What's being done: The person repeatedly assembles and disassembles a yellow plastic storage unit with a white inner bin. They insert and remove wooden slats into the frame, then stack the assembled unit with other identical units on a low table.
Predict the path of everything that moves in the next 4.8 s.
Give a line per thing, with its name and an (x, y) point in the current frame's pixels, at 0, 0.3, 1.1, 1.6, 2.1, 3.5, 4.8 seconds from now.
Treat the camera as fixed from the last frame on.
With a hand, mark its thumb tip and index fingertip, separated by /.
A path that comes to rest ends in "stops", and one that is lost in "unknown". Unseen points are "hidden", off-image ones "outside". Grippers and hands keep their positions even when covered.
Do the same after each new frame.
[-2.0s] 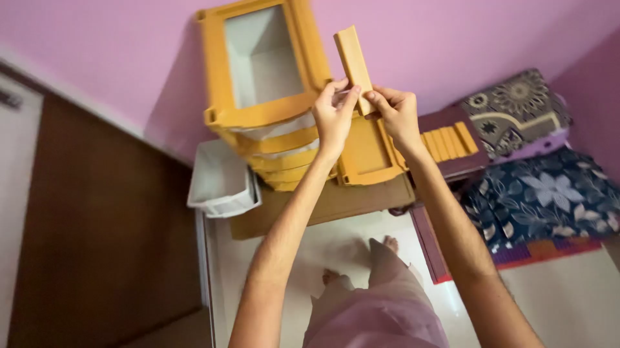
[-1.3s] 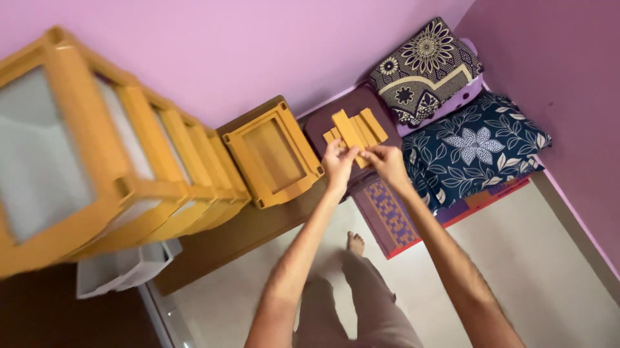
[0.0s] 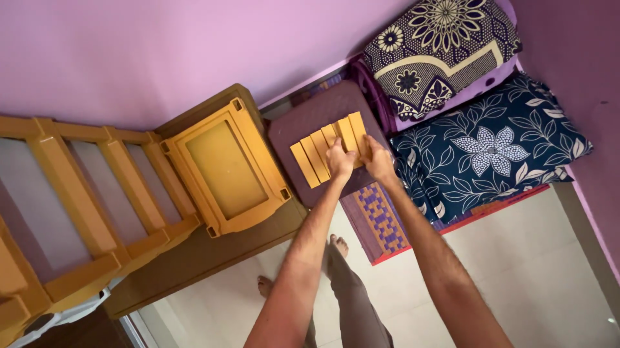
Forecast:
yellow plastic slat: (349, 138) (348, 140) (336, 172) stops
left hand: (353, 151)/(341, 137) (355, 152)/(347, 144) (265, 203)/(263, 196) outside outside outside outside
right hand: (363, 159)/(367, 135) (370, 159)/(365, 133) (262, 215)/(272, 193) outside/(14, 332) outside outside outside

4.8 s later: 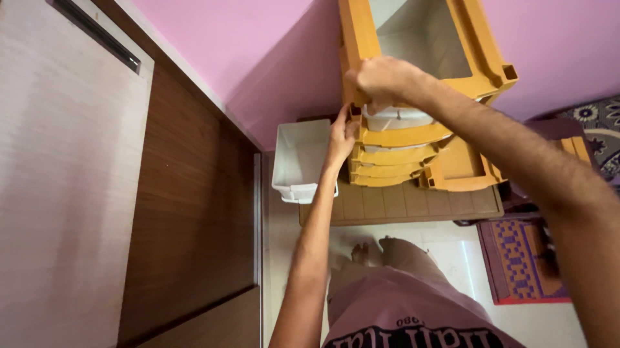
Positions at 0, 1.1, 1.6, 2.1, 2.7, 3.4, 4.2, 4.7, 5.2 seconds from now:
yellow rectangular open frame: (421, 29) (437, 50) (416, 49) (416, 45) (412, 47) (405, 49) (417, 49) (422, 52) (418, 46)
left hand: (355, 124)/(350, 103) (482, 119)/(480, 99) (472, 114)/(477, 90) (473, 106)/(481, 82) (469, 109)/(475, 82) (347, 124)/(335, 108) (358, 120)/(352, 109) (354, 123)/(349, 114) (356, 133)/(353, 122)
right hand: (374, 109)/(365, 87) (488, 117)/(490, 97) (484, 110)/(471, 93) (475, 110)/(451, 107) (468, 106)/(447, 106) (488, 99)/(469, 95) (493, 104)/(475, 109) (501, 104)/(493, 95) (495, 105)/(487, 97)

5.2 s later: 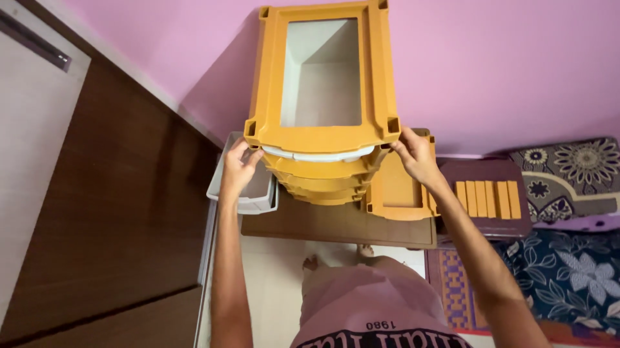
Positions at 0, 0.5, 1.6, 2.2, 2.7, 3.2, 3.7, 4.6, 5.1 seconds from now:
yellow rectangular open frame: (322, 74) (315, 76) (316, 88) (322, 78) (330, 76) (317, 76) (317, 76) (338, 75) (328, 56)
left hand: (262, 151)/(261, 139) (244, 150)/(240, 142) (391, 35)/(374, 13) (394, 19)/(382, 10) (394, 24)/(380, 8) (232, 34)/(229, 33) (263, 66)/(260, 63) (282, 33)/(287, 23) (294, 48)/(289, 29)
right hand: (393, 139)/(389, 130) (391, 138)/(386, 126) (373, 27)/(374, 17) (371, 29)/(373, 23) (372, 26)/(373, 27) (413, 2)/outside (290, 47)/(303, 34) (281, 55)/(302, 24) (271, 38)/(289, 5)

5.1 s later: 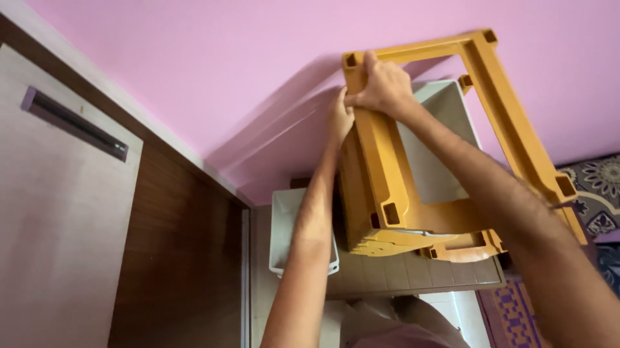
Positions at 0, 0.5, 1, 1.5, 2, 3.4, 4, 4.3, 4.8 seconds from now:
yellow rectangular open frame: (450, 133) (432, 130) (439, 103) (591, 139) outside (476, 224) (466, 218) (476, 220) (486, 234)
left hand: (350, 102)/(345, 84) (366, 136)/(354, 120) (351, 124)/(341, 101) (526, 171)/(506, 135) (594, 280)/(565, 252) (451, 262)/(448, 259) (448, 261)/(435, 251) (456, 259)/(447, 249) (473, 245)/(464, 234)
right hand: (350, 105)/(368, 69) (337, 98)/(355, 60) (535, 116)/(577, 78) outside outside (528, 260)/(521, 261) (508, 255)/(503, 254) (514, 257)/(512, 256) (511, 231)/(500, 225)

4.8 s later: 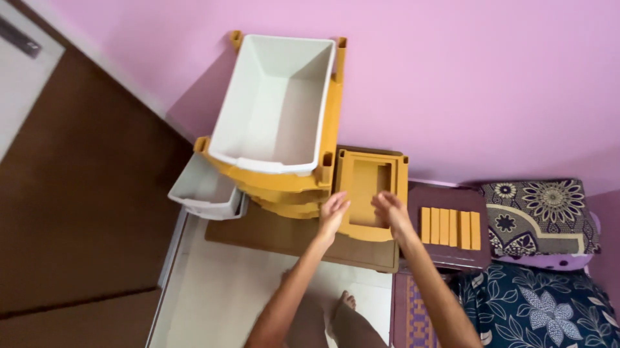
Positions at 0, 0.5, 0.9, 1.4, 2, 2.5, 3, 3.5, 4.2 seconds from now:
white plastic bin: (274, 103) (274, 103) (278, 93) (290, 87) (244, 82) (146, 130) (141, 144) (209, 155) (219, 166)
left hand: (347, 203)/(345, 193) (277, 162)/(280, 155) (208, 126)/(203, 122) (236, 132)/(226, 115) (152, 133)/(150, 115) (80, 202)/(78, 195) (94, 209)/(93, 208) (175, 193)/(171, 193) (192, 187)/(187, 189)
right hand: (381, 195)/(381, 192) (337, 145)/(339, 136) (319, 130)/(334, 127) (339, 129)/(347, 130) (309, 113)/(313, 119) (214, 149)/(222, 149) (197, 174)/(205, 171) (235, 193)/(247, 187) (246, 191)/(254, 193)

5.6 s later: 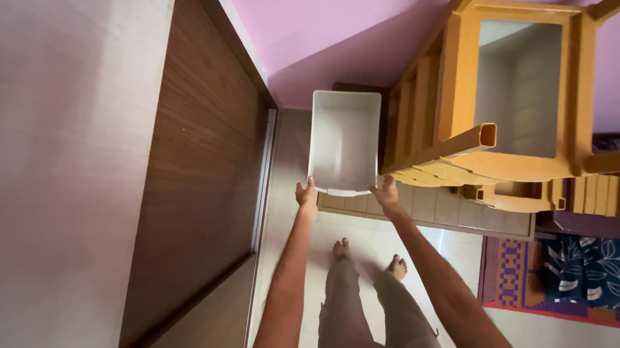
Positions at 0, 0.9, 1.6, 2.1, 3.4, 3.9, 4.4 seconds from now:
white plastic bin: (344, 142) (355, 152) stops
yellow plastic slat: (604, 162) (604, 162) (601, 156) (612, 154) outside outside outside
left hand: (312, 172)/(298, 179) (470, 172)/(451, 150) (537, 160)/(547, 131) (519, 154)/(532, 132) (514, 157)/(534, 137) (518, 161)/(536, 142) (604, 215)/(619, 197)
right hand: (365, 180)/(386, 167) (490, 170)/(494, 164) (543, 158)/(566, 139) (552, 148)/(569, 143) (565, 151)/(569, 152) (578, 161)/(593, 148) outside

